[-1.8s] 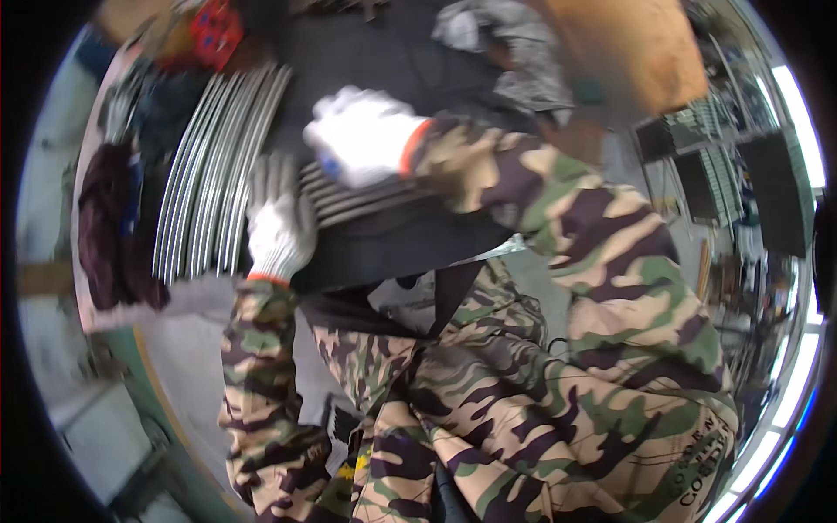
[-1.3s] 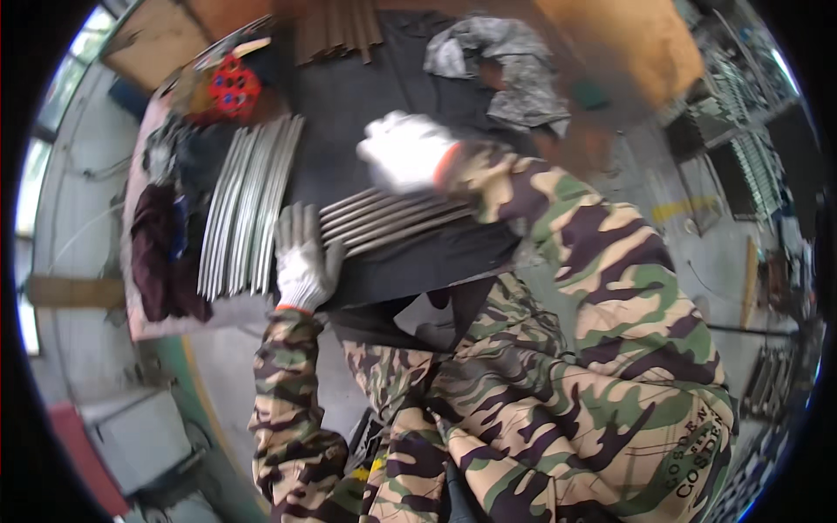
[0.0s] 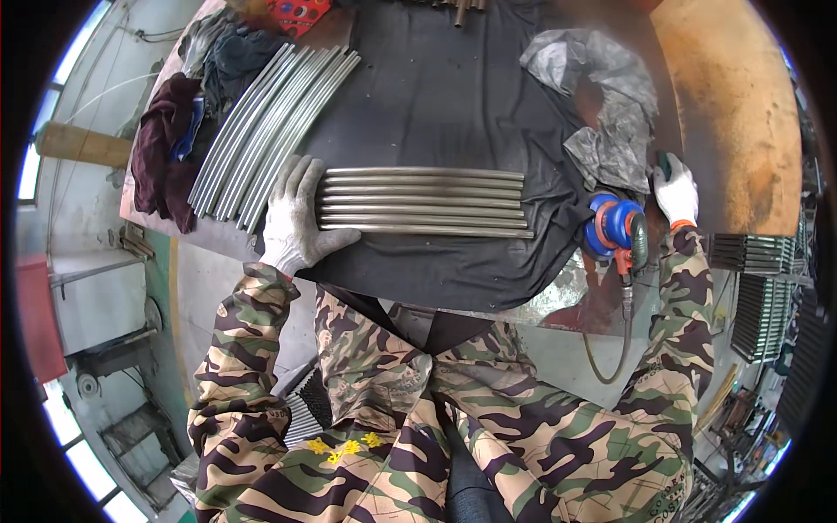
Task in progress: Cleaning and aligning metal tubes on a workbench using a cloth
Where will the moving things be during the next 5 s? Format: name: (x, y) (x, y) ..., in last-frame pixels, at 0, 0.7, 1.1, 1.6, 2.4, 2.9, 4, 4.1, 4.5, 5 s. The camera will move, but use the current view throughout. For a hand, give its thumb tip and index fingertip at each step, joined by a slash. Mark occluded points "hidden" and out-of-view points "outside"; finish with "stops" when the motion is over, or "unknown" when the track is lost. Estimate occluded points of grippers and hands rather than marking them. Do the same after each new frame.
blue and orange pneumatic sander: (615, 228) (615, 228) (615, 228) (615, 228) (552, 205) (491, 189) (480, 163) (486, 154) (476, 169) (470, 152)
green scouring pad: (664, 166) (694, 167) (577, 133) (571, 130) (578, 124) stops
row of steel tubes: (408, 201) (413, 192) (418, 186) stops
left hand: (349, 231)/(319, 159) (364, 209)/(326, 146) (370, 199)/(332, 141) (363, 199)/(330, 141) (365, 192)/(331, 138) (370, 191)/(336, 139) (370, 185)/(332, 130) (369, 187)/(333, 132) (369, 177)/(334, 130) (363, 174)/(333, 134)
right hand: (656, 170)/(669, 152) (667, 171)/(691, 140) (562, 148)/(574, 106) (582, 164)/(598, 117) (564, 186)/(570, 169) (497, 163)/(504, 150) (486, 149)/(488, 129) (484, 139)/(486, 119) (484, 146)/(490, 131) (474, 137)/(483, 121)

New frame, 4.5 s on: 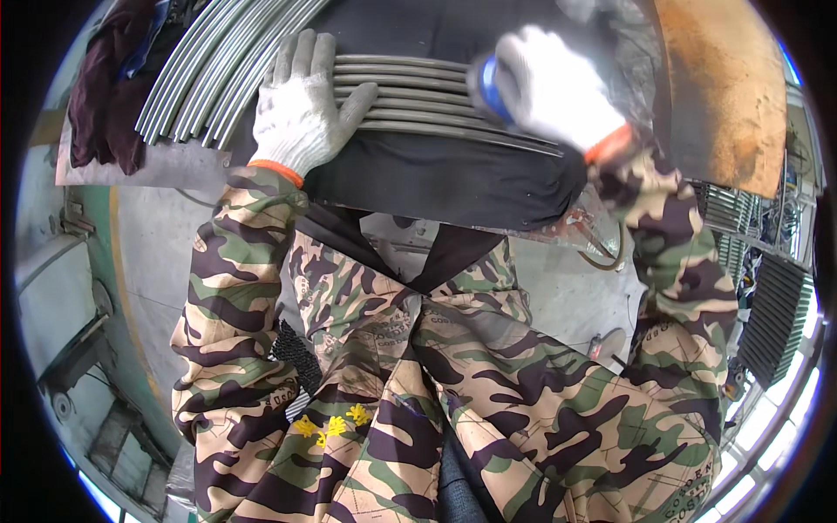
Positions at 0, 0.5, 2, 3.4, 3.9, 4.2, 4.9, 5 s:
blue and orange pneumatic sander: (496, 88) (496, 70) (538, 109) (456, 51) (568, 76) (618, 95) (651, 151) (658, 147)
row of steel tubes: (421, 97) (427, 98) (434, 96) (406, 94) (392, 113) (427, 105) (412, 109) (415, 111)
left hand: (369, 87)/(334, 31) (363, 82)/(333, 35) (351, 69)/(331, 23) (355, 66)/(344, 21) (331, 103)/(316, 54) (349, 139)/(311, 59) (337, 143)/(314, 59) (339, 144)/(317, 58)
right hand: (506, 66)/(512, 54) (501, 56)/(508, 43) (537, 92)/(537, 74) (444, 49)/(446, 33) (445, 54)/(439, 39) (563, 74)/(566, 64) (636, 134)/(644, 126) (629, 116)/(641, 101)

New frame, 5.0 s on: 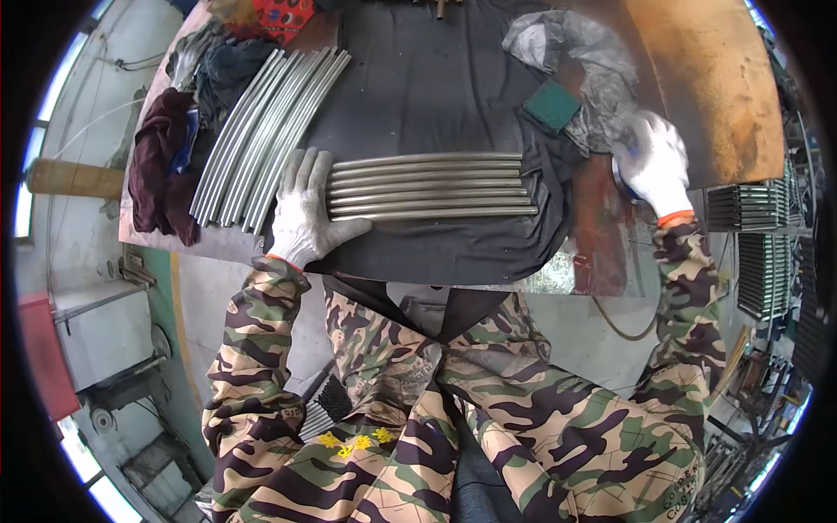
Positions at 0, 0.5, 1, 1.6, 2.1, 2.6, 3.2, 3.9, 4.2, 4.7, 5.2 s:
green scouring pad: (552, 106) (566, 87) hidden hidden (428, 203) (462, 169) (394, 179) (411, 191) (520, 182) (497, 198) (472, 215)
row of steel tubes: (413, 187) (416, 188) (377, 182) (408, 188) (403, 183) (408, 186) (390, 191) (398, 199) (416, 194) (477, 181) (404, 189)
left hand: (356, 224)/(324, 155) (370, 221)/(332, 154) (385, 205)/(351, 140) (349, 194)/(326, 149) (351, 181)/(335, 137) (358, 193)/(346, 149) (346, 196)/(332, 151) (337, 215)/(328, 168) (341, 207)/(332, 163) (348, 198)/(334, 156) (350, 191)/(336, 150)
right hand: (617, 142)/(625, 121) (561, 110)/(570, 69) (410, 217)/(390, 164) (448, 214)/(435, 156) (452, 221)/(427, 162) (488, 184)/(469, 133) (412, 191)/(396, 142) (422, 202)/(407, 154) (544, 190)/(534, 147) (389, 231)/(368, 178) (503, 218)/(490, 171)

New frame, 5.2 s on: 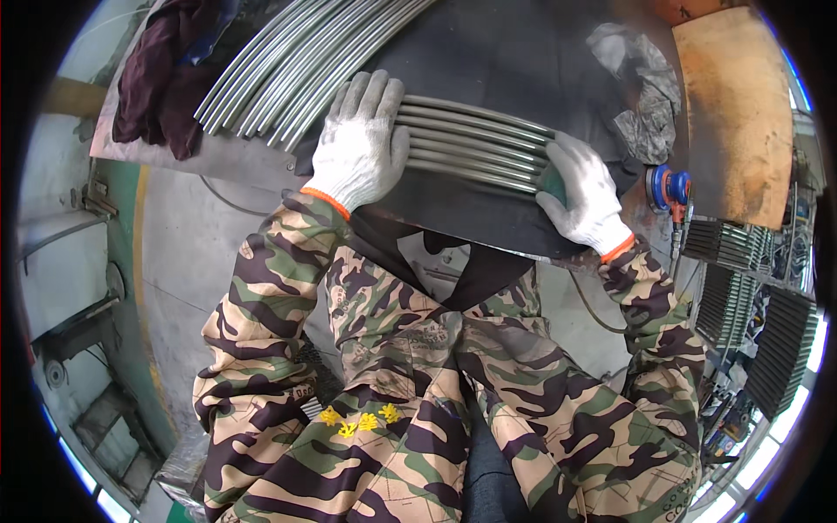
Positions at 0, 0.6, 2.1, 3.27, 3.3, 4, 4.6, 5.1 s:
green scouring pad: (553, 183) (486, 147) (508, 126) hidden hidden hidden (590, 174) (579, 187)
row of steel tubes: (460, 141) (450, 135) (459, 141) (511, 165) (514, 166) (506, 154) (463, 141) (469, 138)
left hand: (397, 129)/(398, 81) (406, 118)/(399, 73) (404, 129)/(405, 79) (383, 144)/(377, 100) (384, 143)/(378, 98) (381, 144)/(379, 96) (403, 164)/(382, 87) (396, 135)/(386, 82)
right hand: (545, 196)/(551, 147) (473, 160)/(469, 138) (481, 168)/(478, 147) (418, 181)/(415, 140) (434, 183)/(431, 143) (425, 157)/(435, 119) (582, 190)/(596, 152) (574, 198)/(585, 164)

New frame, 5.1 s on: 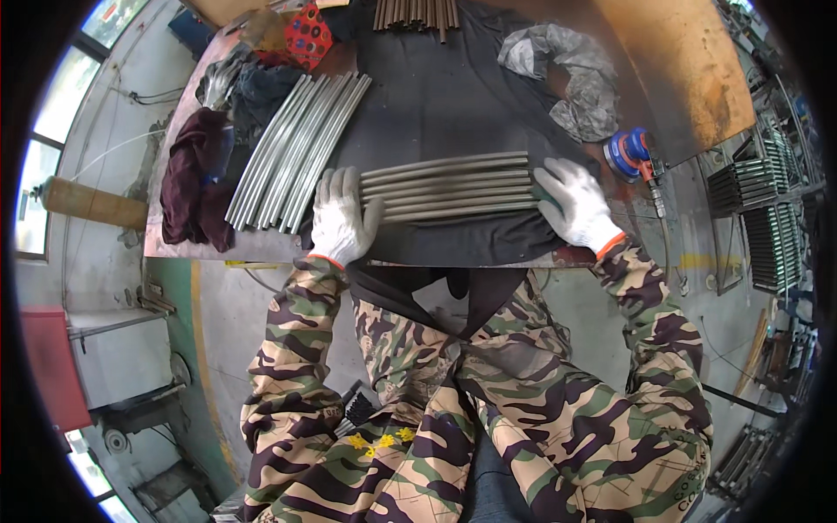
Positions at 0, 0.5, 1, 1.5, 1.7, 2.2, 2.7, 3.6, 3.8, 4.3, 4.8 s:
green scouring pad: (544, 194) (507, 195) (533, 201) (498, 198) (525, 195) (508, 197) (511, 199) (544, 211) (508, 205) (567, 199) (571, 211)
row of steel tubes: (434, 188) (430, 195) (433, 206) (427, 210) (432, 211) (432, 210) (427, 212) (433, 208) stops
left hand: (377, 205)/(354, 168) (366, 198)/(349, 165) (355, 205)/(339, 170) (355, 209)/(339, 172) (354, 210)/(337, 172) (352, 213)/(337, 174) (352, 217)/(336, 176) (352, 209)/(336, 174) (353, 209)/(338, 174) (360, 211)/(347, 173) (367, 213)/(353, 174)
right hand: (544, 205)/(540, 171) (516, 204)/(502, 184) (539, 208)/(526, 189) (517, 208)/(502, 194) (538, 203)/(522, 188) (520, 202)/(507, 191) (528, 204)/(507, 192) (555, 215)/(534, 199) (525, 210)/(505, 194) (560, 198)/(548, 178) (564, 210)/(554, 196)

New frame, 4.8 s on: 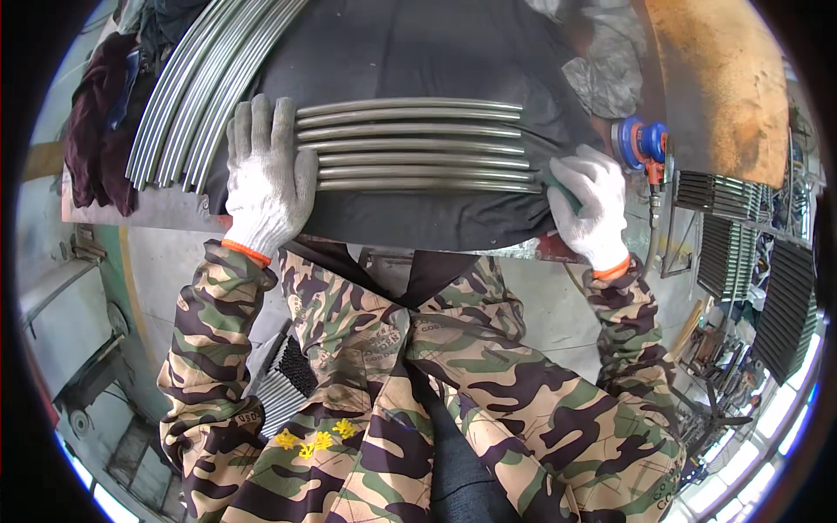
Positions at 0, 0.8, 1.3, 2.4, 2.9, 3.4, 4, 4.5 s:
green scouring pad: (565, 191) hidden hidden hidden (570, 168) (564, 143) (551, 143) hidden
row of steel tubes: (395, 145) (400, 140) (404, 136) (377, 141) (406, 135) (402, 125) (393, 121) (393, 130)
left hand: (300, 151)/(285, 99) (301, 152)/(286, 99) (300, 141)/(283, 90) (294, 137)/(278, 88) (304, 129)/(285, 80) (330, 158)/(295, 89) (323, 168)/(291, 92) (320, 179)/(282, 102)
right hand: (555, 185)/(551, 168) (468, 191)/(473, 150) (458, 185)/(489, 135) (402, 202)/(417, 145) (573, 186)/(588, 151) (559, 153)/(579, 123) (534, 159)/(550, 119) (521, 84)/(535, 48)

